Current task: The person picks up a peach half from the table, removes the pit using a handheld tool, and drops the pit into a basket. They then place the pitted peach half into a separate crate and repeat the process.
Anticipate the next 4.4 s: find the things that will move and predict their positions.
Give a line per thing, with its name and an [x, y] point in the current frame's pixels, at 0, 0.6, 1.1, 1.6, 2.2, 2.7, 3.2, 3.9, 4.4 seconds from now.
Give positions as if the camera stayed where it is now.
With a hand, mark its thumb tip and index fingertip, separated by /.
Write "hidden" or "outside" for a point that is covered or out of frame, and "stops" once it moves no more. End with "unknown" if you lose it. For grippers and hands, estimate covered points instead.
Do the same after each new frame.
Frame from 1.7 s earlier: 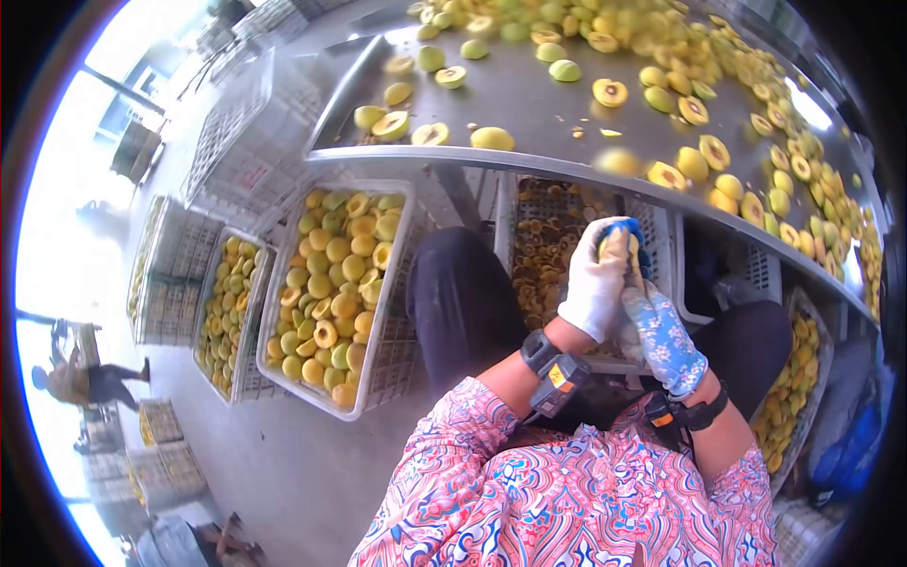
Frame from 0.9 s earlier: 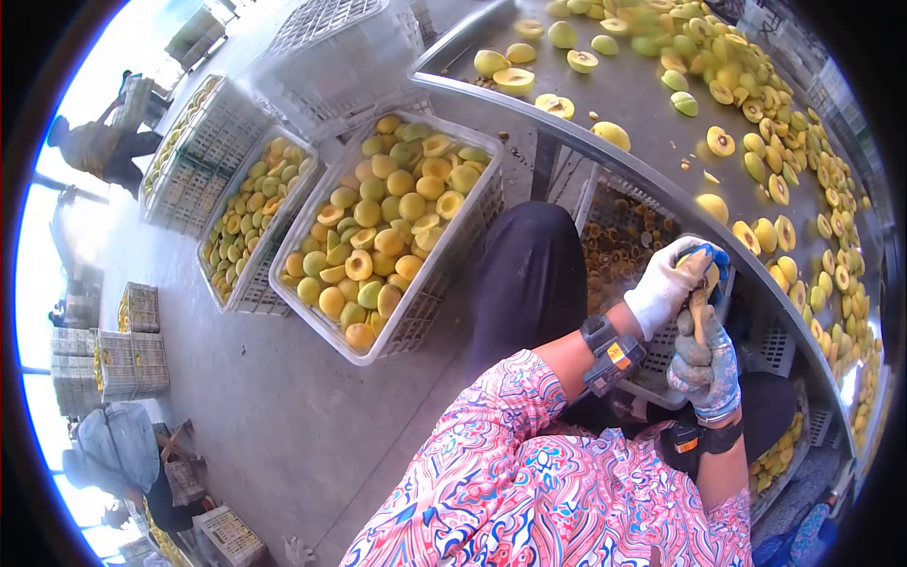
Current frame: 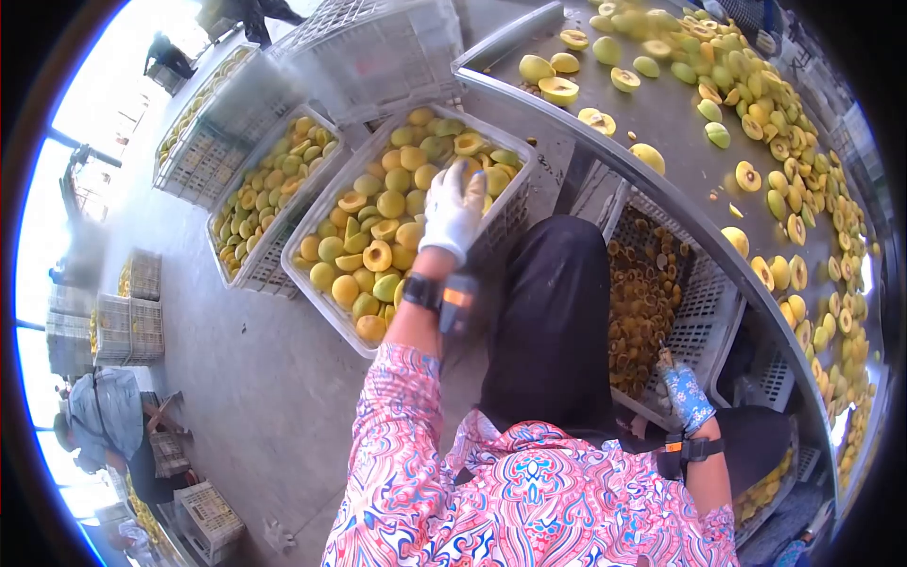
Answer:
wooden-handled pitting tool: [666, 359] [644, 370] [655, 374] [648, 374] [645, 373] [637, 395] [647, 373] [717, 223] [753, 271]
left hand: [473, 178]/[463, 170] [468, 215]/[472, 191] [434, 213]/[430, 192] [450, 226]/[449, 217] [455, 228]/[447, 222] [469, 239]/[451, 210] [386, 260]/[367, 239] [327, 267]/[309, 255] [704, 115]/[713, 96]
right hand: [662, 363]/[659, 370] [643, 377]/[645, 375] [650, 388]/[649, 382] [646, 383]/[647, 382] [645, 379]/[647, 368] [635, 397]/[638, 393] [646, 384]/[649, 369] [713, 240]/[718, 219] [753, 286]/[745, 260]

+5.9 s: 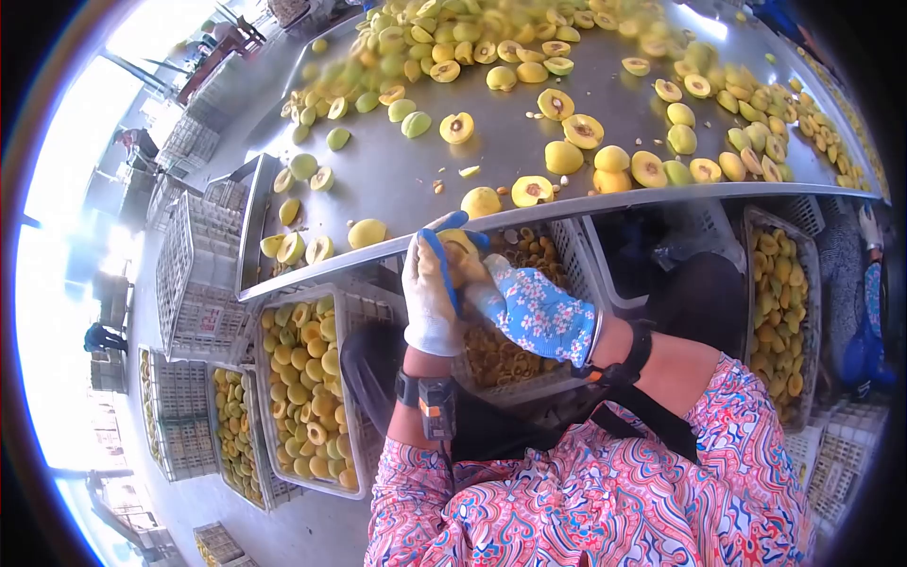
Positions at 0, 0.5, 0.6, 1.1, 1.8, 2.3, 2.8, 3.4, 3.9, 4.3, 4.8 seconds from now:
wooden-handled pitting tool: [471, 269] [456, 348] [462, 349] [507, 348] [536, 361] [561, 288] [560, 260] [501, 333] [493, 367] [500, 361] [498, 357]
yellow-green peach half: [455, 247] [448, 303] [451, 307] [295, 370] hidden hidden hidden hidden hidden hidden hidden
yellow peach half: [564, 156] [564, 156] [564, 156] [564, 156] [564, 156] [570, 159] [520, 235] [495, 305] [490, 325] [386, 314] hidden
left hand: [419, 232]/[459, 219] [397, 307]/[449, 273] [400, 309]/[455, 280] [289, 369]/[275, 366] [286, 355]/[272, 345] [567, 172]/[573, 147] [507, 207]/[541, 204] [464, 298]/[500, 279] [439, 323]/[499, 308] [375, 317]/[357, 302] [267, 363]/[261, 364]
right hand: [477, 294]/[479, 274] [462, 327]/[462, 367] [476, 329]/[467, 367] [517, 334]/[510, 364] [537, 375]/[525, 355] [558, 302]/[551, 304] [559, 292]/[569, 271] [500, 357]/[512, 340] [512, 352]/[498, 391] [518, 355]/[508, 392] [501, 360]/[510, 370]

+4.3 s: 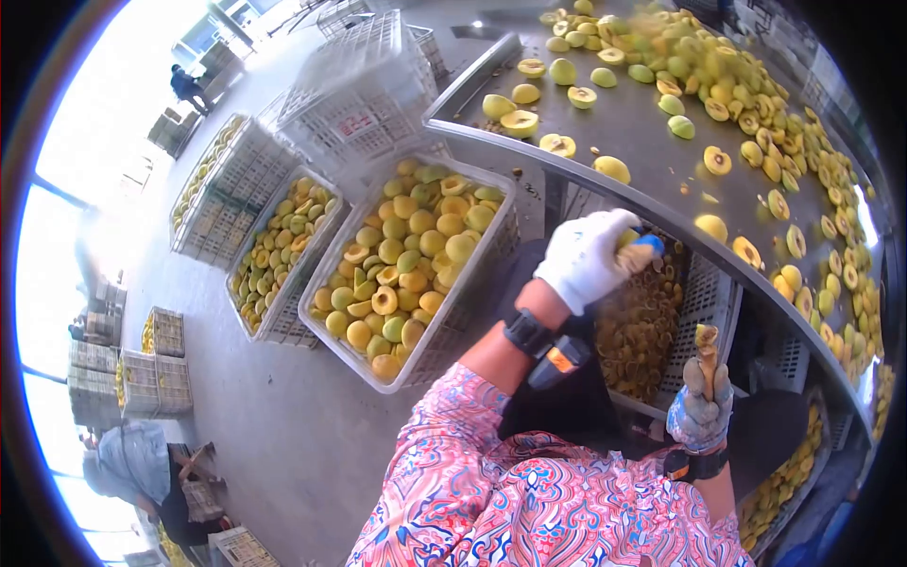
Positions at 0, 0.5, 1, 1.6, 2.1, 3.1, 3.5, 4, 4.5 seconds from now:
wooden-handled pitting tool: [707, 357] [647, 353] [650, 369] [672, 376] [782, 319] [731, 365] [700, 358] [669, 354] [666, 346]
yellow peach half: [791, 278] [791, 278] [791, 278] [793, 278] [763, 269] [700, 299] [451, 211] hidden hidden
left hand: [649, 248]/[637, 223] [373, 204]/[364, 201] [369, 178]/[362, 168] [806, 280]/[809, 264] [800, 246]/[795, 272] [717, 307]/[720, 280] [455, 211]/[438, 196] [452, 205]/[457, 191] [465, 207]/[468, 195]
right hand: [722, 361]/[697, 385] [651, 357]/[650, 370] [650, 385]/[647, 375] [673, 395]/[667, 386] [780, 338]/[775, 329] [746, 363]/[723, 381] [714, 352]/[692, 367] [683, 347]/[662, 365] [679, 342]/[660, 359]

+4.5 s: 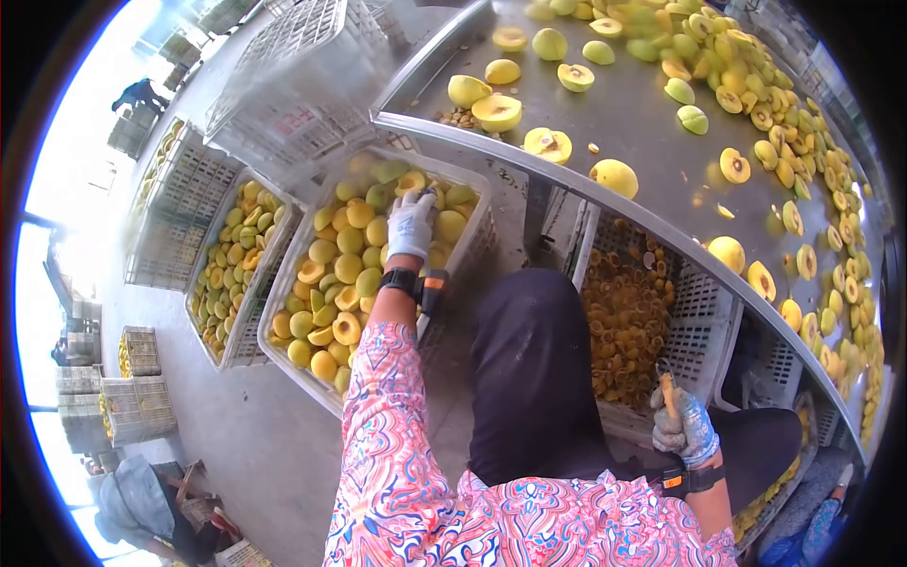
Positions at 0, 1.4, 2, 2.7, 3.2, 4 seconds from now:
wooden-handled pitting tool: [667, 391] [635, 385] [630, 386] [629, 388] [625, 393] [618, 390]
left hand: [430, 213]/[434, 197] [385, 298]/[387, 282] [366, 274]/[359, 257] [394, 323]/[395, 295] [406, 317]/[394, 283] [357, 285]/[359, 262]
right hand: [682, 389]/[660, 404] [635, 394]/[631, 397] [630, 396]/[628, 404] [633, 413]/[628, 396] [630, 422]/[622, 402] [624, 416]/[618, 392]

